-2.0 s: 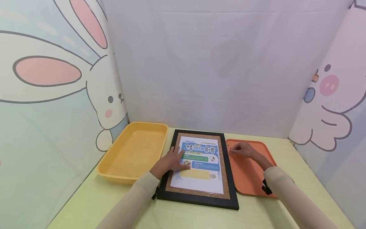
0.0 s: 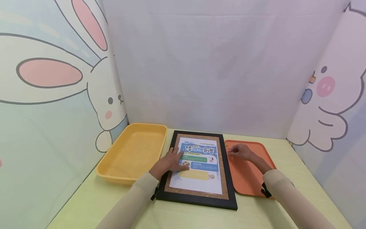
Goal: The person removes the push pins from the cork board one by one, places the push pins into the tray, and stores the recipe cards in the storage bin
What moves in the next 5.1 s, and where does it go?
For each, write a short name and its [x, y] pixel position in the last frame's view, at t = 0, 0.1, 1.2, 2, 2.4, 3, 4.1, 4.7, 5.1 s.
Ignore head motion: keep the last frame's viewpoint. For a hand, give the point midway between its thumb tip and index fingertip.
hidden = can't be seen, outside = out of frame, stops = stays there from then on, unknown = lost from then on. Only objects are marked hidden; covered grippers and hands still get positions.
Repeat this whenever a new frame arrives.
laminated recipe card: [197, 164] [197, 164] [197, 164] [197, 164] [197, 163] [197, 161] [182, 146] [153, 143] [141, 145]
left hand: [186, 161] [186, 161] [180, 158] [180, 159] [179, 157] [176, 151] [160, 137] [131, 136] [119, 137]
right hand: [230, 156] [229, 157] [222, 161] [220, 161] [220, 161] [220, 161] [223, 158] stops

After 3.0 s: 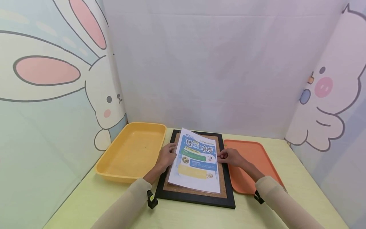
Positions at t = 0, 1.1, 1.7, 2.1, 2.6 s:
laminated recipe card: [196, 160] [181, 145] [152, 142] [140, 143] [136, 144]
left hand: [174, 150] [159, 136] [130, 134] [118, 135] [113, 137]

